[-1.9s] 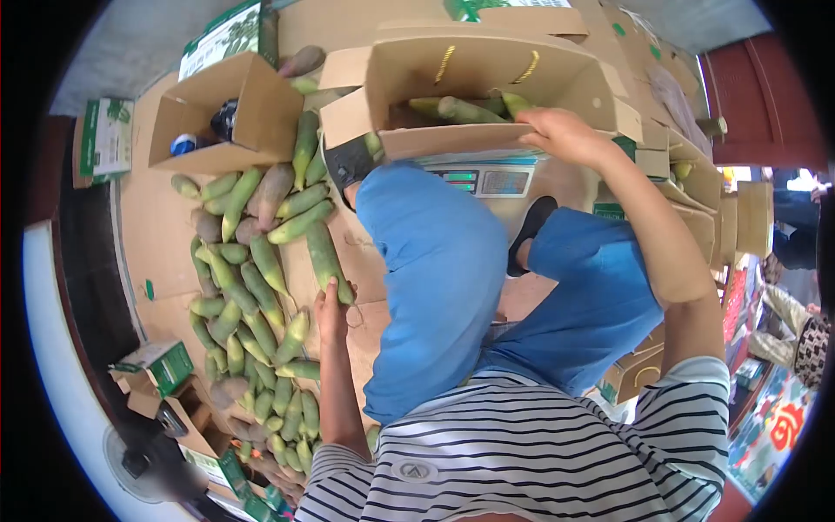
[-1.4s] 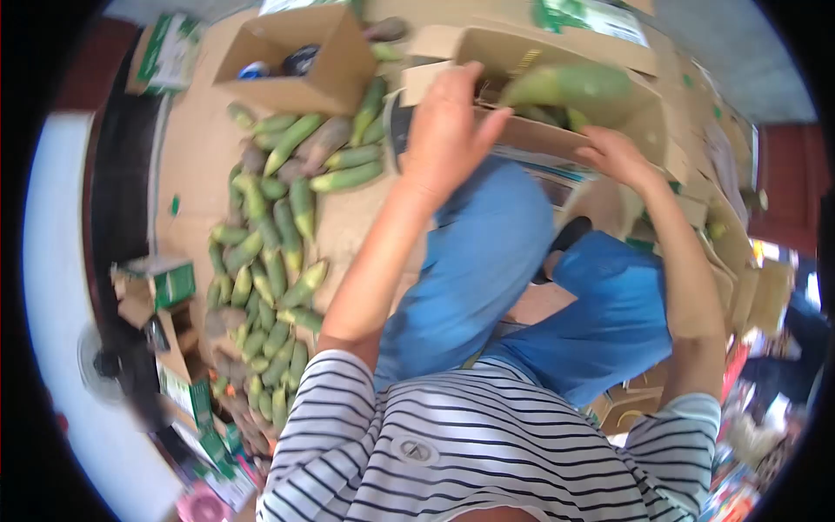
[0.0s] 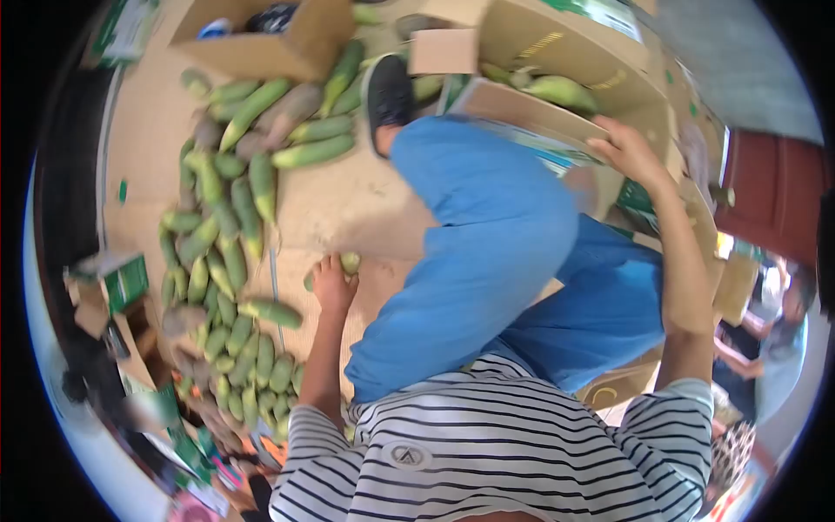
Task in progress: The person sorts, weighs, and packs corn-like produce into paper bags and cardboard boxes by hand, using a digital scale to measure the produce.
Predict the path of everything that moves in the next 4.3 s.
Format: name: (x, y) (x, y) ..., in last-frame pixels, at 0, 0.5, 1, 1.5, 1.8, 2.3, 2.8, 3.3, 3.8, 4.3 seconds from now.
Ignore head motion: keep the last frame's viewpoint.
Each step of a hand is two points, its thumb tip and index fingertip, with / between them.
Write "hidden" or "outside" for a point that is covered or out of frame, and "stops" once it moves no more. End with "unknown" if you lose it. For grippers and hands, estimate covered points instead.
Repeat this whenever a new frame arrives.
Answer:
green radish: (333, 269) (317, 90) (532, 109) stops
green radish: (215, 196) (215, 196) (215, 196) (215, 196) (215, 195) (225, 196) (408, 37) (526, 70) stops
left hand: (353, 275)/(338, 254) (346, 133)/(322, 104) (415, 211)/(408, 195) (329, 245)/(313, 237) (235, 229)/(215, 231) (242, 215)/(245, 221) (398, 142)/(377, 97) (603, 206)/(610, 154) (588, 131)/(577, 96) (567, 136)/(548, 106)
right hand: (592, 144)/(592, 127) (593, 147)/(594, 132) (594, 149)/(593, 128) (589, 146)/(591, 134) (585, 140)/(588, 135) (590, 141)/(595, 133) (595, 148)/(599, 138) (598, 152)/(604, 143) (645, 173)/(649, 161) (626, 195)/(633, 183)

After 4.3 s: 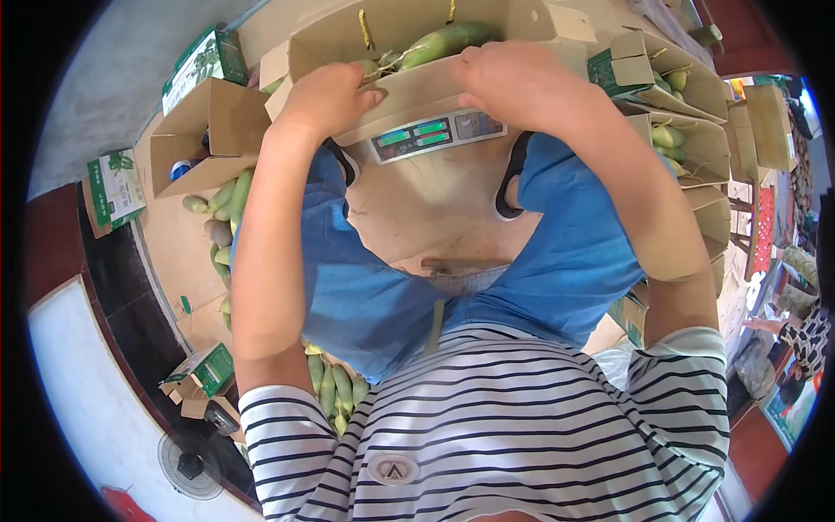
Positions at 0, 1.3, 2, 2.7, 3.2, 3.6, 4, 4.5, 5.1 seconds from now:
green radish: hidden hidden hidden (270, 274) (276, 274) (306, 289) (322, 343) (159, 101) (457, 39)
left hand: (379, 96)/(355, 86) (427, 115)/(415, 80) (240, 153)/(214, 131) (292, 273)/(277, 275) (292, 280)/(272, 288) (303, 277)/(308, 285) (333, 272)/(337, 272) (212, 115)/(166, 99) (367, 104)/(349, 79)
right hand: (470, 99)/(475, 81) (455, 99)/(451, 98) (475, 69)/(477, 68) (464, 70)/(459, 55) (458, 71)/(455, 53) (460, 69)/(462, 56) (464, 71)/(468, 58) (473, 70)/(473, 56) (451, 188)/(439, 181)

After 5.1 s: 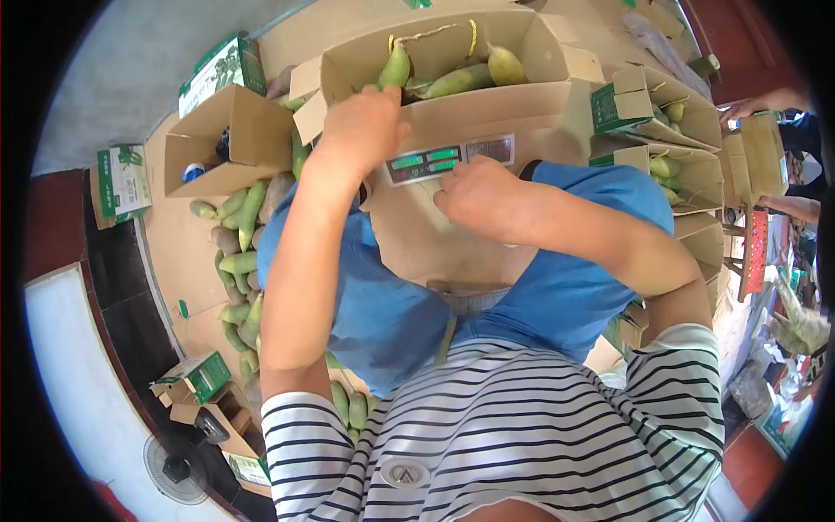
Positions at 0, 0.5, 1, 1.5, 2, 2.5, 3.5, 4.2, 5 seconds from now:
green and white carton with yellow handles: (720, 313) (720, 313) (720, 313) (720, 313) (720, 313) (720, 313) (720, 313) (666, 334) (678, 348)
left hand: (399, 127)/(384, 102) (383, 116)/(365, 98) (395, 126)/(385, 100) (400, 129)/(395, 99) (404, 130)/(406, 103) (373, 117)/(367, 87) (413, 131)/(410, 102) stops
right hand: (470, 210)/(459, 203) (475, 127)/(478, 111) (487, 130)/(490, 115) (489, 132)/(486, 132) (453, 144)/(448, 141) (503, 80)/(504, 71) (694, 254)/(707, 243) (646, 358)/(637, 366) (693, 306)/(700, 313)

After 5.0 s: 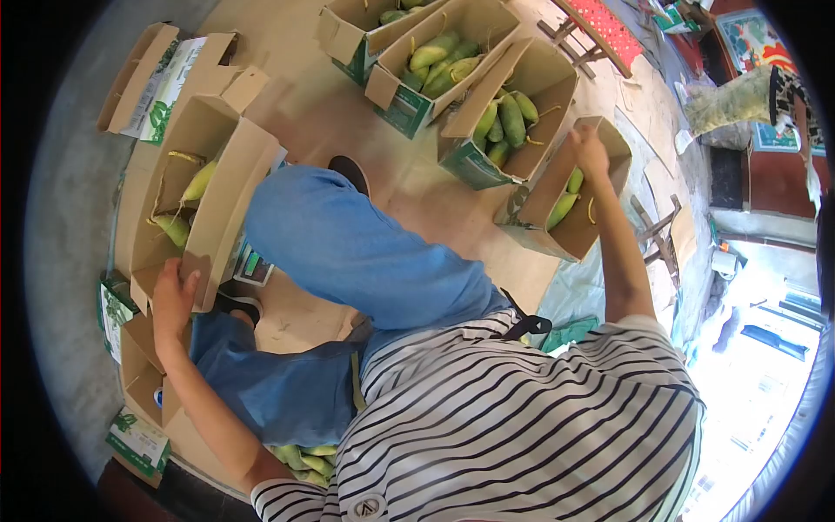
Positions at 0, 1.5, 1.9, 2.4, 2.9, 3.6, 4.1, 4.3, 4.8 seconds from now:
green radish: hidden hidden hidden (207, 221) (207, 221) (207, 221) (257, 78) hidden hidden
green radish: (172, 228) (172, 228) (172, 228) (172, 228) (172, 228) (172, 228) (210, 88) (275, 41) hidden
green radish: (201, 181) (201, 181) (201, 181) (201, 181) (201, 181) (201, 181) (270, 28) outside hidden
green and white carton with yellow handles: (198, 198) (198, 198) (198, 198) (198, 198) (202, 205) (212, 205) (279, 69) (343, 22) (372, 13)
green and white carton with yellow handles: (378, 23) (378, 23) (378, 23) (393, 17) (390, 50) (402, 57) stops
green and white carton with yellow handles: (440, 63) (441, 64) (423, 74) (345, 59) stops
green and white carton with yellow handles: (570, 193) (557, 205) stops
left hand: (193, 277)/(181, 262) (199, 270)/(179, 253) (198, 269)/(178, 252) (195, 270)/(179, 253) (137, 267)/(130, 279) (154, 281)/(159, 286) (177, 128)/(182, 132) (253, 76)/(254, 83) (206, 214)/(205, 210)
right hand: (569, 131)/(587, 128) (490, 104)/(493, 103) (476, 95)/(470, 90) (411, 37)/(413, 38) (394, 66)/(396, 65) (231, 111)/(247, 109) outside outside (295, 14)/(297, 14)

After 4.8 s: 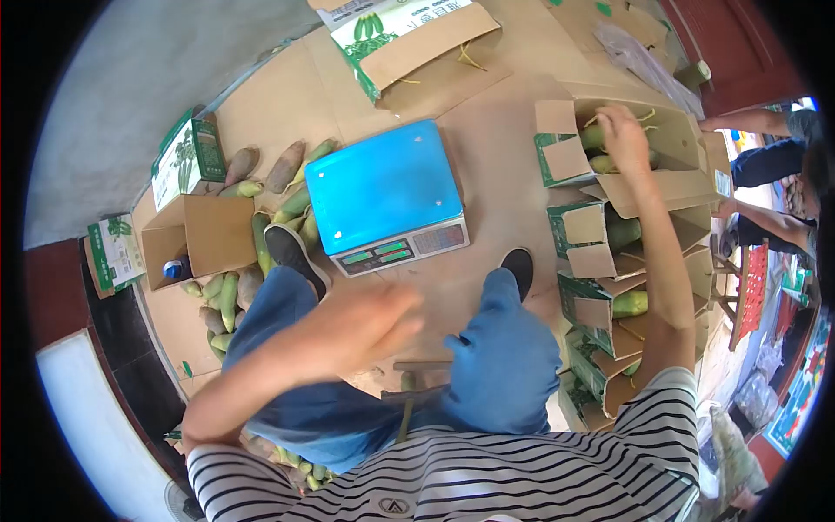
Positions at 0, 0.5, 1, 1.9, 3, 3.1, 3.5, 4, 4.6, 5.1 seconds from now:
green and white carton with yellow handles: (411, 39) (411, 39) (396, 42) (303, 183) (306, 231) (309, 231) (307, 232) (302, 235) (305, 243) (297, 257)
left hand: (415, 326)/(409, 305) (339, 357)/(332, 333) (301, 334)/(300, 308) (299, 328)/(288, 299) (283, 285)/(289, 268) (283, 285)/(291, 268) (285, 287)/(292, 269) (305, 289)/(303, 278) (311, 282)/(310, 273) (320, 298)/(320, 291)
right hand: (604, 115)/(602, 112) (419, 88)/(420, 92) (390, 72)/(393, 82) (425, 228)/(432, 215) (486, 182)/(488, 176) (482, 182)/(485, 178) (490, 177)/(488, 174) (483, 179)/(482, 178) (473, 203)/(483, 208) (314, 182)/(304, 156)

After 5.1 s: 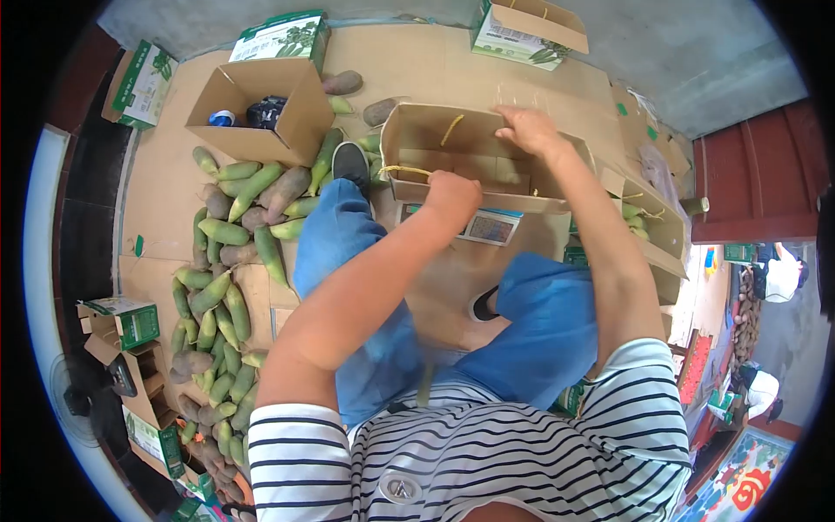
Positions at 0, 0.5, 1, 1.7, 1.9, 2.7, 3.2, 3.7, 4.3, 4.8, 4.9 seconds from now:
green radish: (257, 358) (257, 358) (257, 358) (257, 358) (257, 358) (258, 357) (298, 255) (426, 156) hidden hidden hidden
green radish: (270, 253) (270, 253) (270, 253) (270, 253) (270, 253) (270, 253) (270, 253) (270, 253) (269, 255) (281, 251) (288, 257)
green and white carton with yellow handles: (483, 157) (477, 161) (486, 172) (472, 163) (463, 156) (444, 151) (461, 156) (468, 154) (443, 148) stops
left hand: (457, 201)/(461, 196) (451, 195)/(454, 185) (460, 173)/(460, 153) (331, 372)/(323, 366) (329, 364)/(322, 361) (286, 346)/(288, 356) (316, 280)/(317, 276) (395, 178)/(382, 147) (279, 279)/(262, 280) (299, 259)/(299, 271) (301, 261)/(309, 271)
right hand: (499, 124)/(499, 105) (497, 130)/(500, 113) (532, 209)/(534, 177) (513, 192)/(513, 178) (507, 191)/(507, 174) (501, 187)/(505, 174) (496, 187)/(500, 176) stops

